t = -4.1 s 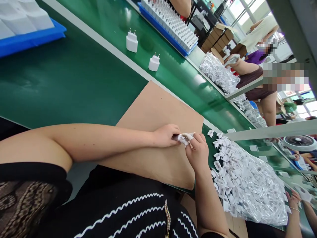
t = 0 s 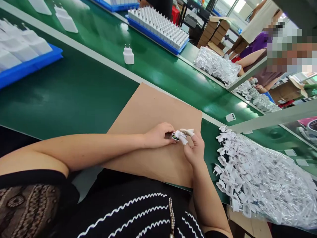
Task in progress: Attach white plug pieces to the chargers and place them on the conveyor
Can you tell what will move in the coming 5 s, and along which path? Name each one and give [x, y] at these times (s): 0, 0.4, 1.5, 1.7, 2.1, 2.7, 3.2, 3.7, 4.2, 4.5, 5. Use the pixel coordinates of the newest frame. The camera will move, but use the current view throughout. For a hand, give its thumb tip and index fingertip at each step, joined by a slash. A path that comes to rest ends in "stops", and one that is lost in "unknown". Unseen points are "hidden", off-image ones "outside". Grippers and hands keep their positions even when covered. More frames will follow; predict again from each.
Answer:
white charger body: [175, 136] [165, 134] [184, 136] [190, 143] [183, 141] [175, 135] [179, 98] [112, 41] stops
white plug piece: [182, 137] [153, 127] [192, 134] [196, 143] [188, 139] [179, 134] [183, 96] [155, 71] [109, 31] stops
white charger body: [230, 118] [230, 118] [230, 118] [230, 118] [230, 118] [230, 118] [230, 118] [230, 118] [193, 100] [177, 132] [172, 129]
white plug piece: hidden hidden hidden hidden hidden hidden [215, 135] [215, 142] [206, 147] [190, 143] [179, 136]
left hand: [178, 141]/[177, 139] [177, 141]/[176, 137] [178, 141]/[181, 136] [177, 142]/[181, 138] [176, 142]/[179, 137] [176, 142]/[177, 138] [178, 103]/[176, 99] [185, 89]/[179, 75] [188, 103]/[186, 104] [174, 134]/[178, 129] [173, 135]/[174, 130]
right hand: [184, 136]/[181, 130] [185, 140]/[178, 137] unknown

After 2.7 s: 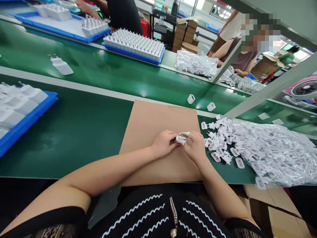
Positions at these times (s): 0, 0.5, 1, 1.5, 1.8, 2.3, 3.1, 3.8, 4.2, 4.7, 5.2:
white charger body: [179, 139] [173, 106] [106, 79] stops
white plug piece: [182, 138] [175, 103] [147, 91] [103, 73] stops
white charger body: [191, 99] [191, 99] [191, 99] [189, 105] [185, 137] [174, 134] [159, 135] [156, 94] [146, 88] [134, 87] [134, 87]
white plug piece: hidden [211, 127] [212, 134] [207, 140] [193, 141] [182, 138] [165, 133] [157, 89] [145, 83] [133, 82] [133, 82]
white charger body: [211, 106] [211, 106] [211, 106] [211, 106] [211, 106] [211, 106] [211, 106] [211, 106] [211, 106] [172, 107] [175, 137]
white plug piece: hidden hidden hidden hidden hidden hidden hidden hidden [211, 126] [198, 126] [181, 135]
left hand: [180, 143]/[181, 139] [171, 108]/[169, 105] [174, 94]/[165, 83] [181, 106]/[179, 107] [177, 137]/[179, 131] [176, 138]/[175, 133] [176, 137]/[174, 135] [160, 100]/[157, 98] [149, 92]/[144, 78] [171, 111]/[167, 107] [181, 141]/[177, 138]
right hand: [185, 141]/[180, 138] [203, 131]/[202, 123] [199, 127]/[198, 129] [188, 140]/[194, 133] [187, 144]/[186, 135] [187, 138]/[183, 133] [183, 135]/[173, 130] [207, 129]/[204, 123] [210, 127]/[208, 122] [199, 125]/[196, 125] [184, 135]/[179, 131]

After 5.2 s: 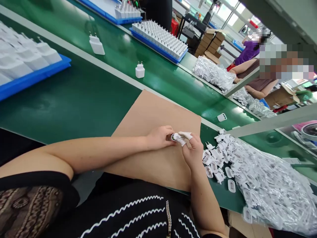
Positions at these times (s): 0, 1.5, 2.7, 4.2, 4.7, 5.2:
white charger body: [173, 138] [172, 137] hidden [118, 58] stops
white plug piece: [180, 138] [173, 137] hidden [116, 50] stops
white charger body: [222, 118] [222, 118] [222, 118] [176, 137] [172, 136] [169, 136]
white plug piece: hidden hidden [225, 129] [175, 134] [169, 134] [170, 135]
left hand: [178, 144]/[175, 140] [176, 143]/[171, 141] [182, 92]/[178, 77] [174, 141]/[175, 137] [173, 140]/[173, 138] [174, 140]/[173, 138]
right hand: [183, 139]/[179, 133] [185, 140]/[178, 138] [221, 130]/[222, 125] [185, 139]/[180, 134] [182, 137]/[174, 131] [182, 139]/[175, 138]

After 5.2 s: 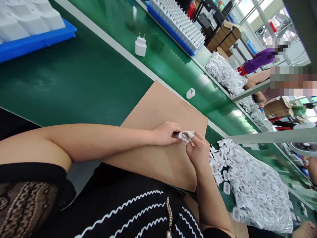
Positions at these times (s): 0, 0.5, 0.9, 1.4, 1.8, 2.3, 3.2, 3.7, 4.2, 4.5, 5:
white charger body: [177, 135] [198, 104] [143, 47] stops
white plug piece: [183, 136] [204, 103] [137, 46] stops
white charger body: [191, 93] [191, 93] [188, 87] [185, 80] [195, 143] [187, 137] [179, 137] [170, 131] [175, 133] [194, 134] [151, 51]
white plug piece: hidden hidden [248, 156] [256, 160] [245, 169] [211, 146] [189, 145] [164, 128] [179, 134] [202, 133] [153, 42]
left hand: [183, 141]/[181, 138] [192, 107]/[191, 103] [188, 95]/[190, 84] [179, 83]/[183, 72] [182, 138]/[189, 127] [181, 140]/[183, 135] [180, 144]/[176, 134] [179, 143]/[175, 134] [179, 142]/[175, 135] [182, 133]/[182, 125] [186, 89]/[182, 73]
right hand: [190, 140]/[184, 138] [218, 141]/[223, 137] [220, 148]/[221, 142] [223, 145]/[222, 138] [205, 142]/[205, 133] [192, 138]/[194, 133] [190, 139]/[186, 131] [187, 138]/[180, 130] [185, 140]/[179, 131] [208, 139]/[210, 130] [223, 142]/[222, 138]

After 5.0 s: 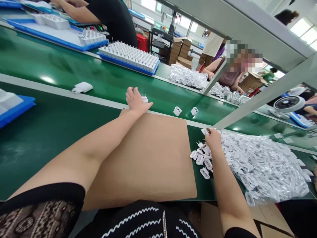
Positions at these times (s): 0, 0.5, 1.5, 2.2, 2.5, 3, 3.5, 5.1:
white charger body: [177, 111] [175, 113] [150, 148] [154, 142] [144, 100] [136, 101] stops
white plug piece: [205, 132] [193, 143] [149, 149] [155, 141] [146, 98] [136, 96] stops
white charger body: [195, 111] [195, 111] [195, 111] [195, 111] [195, 111] [160, 102] [167, 151] [158, 153]
white plug piece: hidden hidden hidden hidden [196, 154] [205, 152] [182, 159] [160, 152]
left hand: [152, 103]/[143, 92] [174, 117]/[173, 113] [165, 151]/[164, 149] [164, 140]/[163, 137] [150, 104]/[148, 102] [162, 105]/[158, 100] [167, 153]/[172, 148] [166, 156]/[164, 154]
right hand: [206, 134]/[204, 130] [195, 141]/[193, 135] [172, 148]/[164, 148] [180, 147]/[180, 135] [201, 158]/[199, 150] [203, 154]/[200, 150] [182, 157]/[185, 147] [173, 153]/[165, 150]

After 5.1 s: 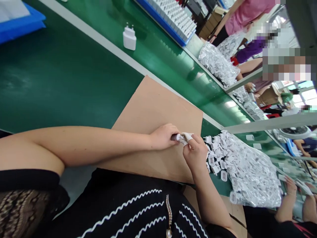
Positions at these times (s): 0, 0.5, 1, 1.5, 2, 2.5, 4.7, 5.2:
white charger body: [176, 138] [192, 133] [184, 106] [176, 80] stops
white plug piece: [182, 138] [191, 130] [186, 104] [179, 74] stops
white plug piece: hidden hidden hidden hidden hidden hidden [200, 132] [188, 131]
left hand: [180, 142]/[178, 140] [185, 133]/[185, 125] unknown
right hand: [188, 142]/[181, 137] [200, 160]/[212, 154] [202, 162]/[212, 155] [204, 163]/[209, 157] [206, 164]/[209, 159] [206, 165]/[209, 160] [202, 136]/[198, 128] [186, 129]/[186, 124]

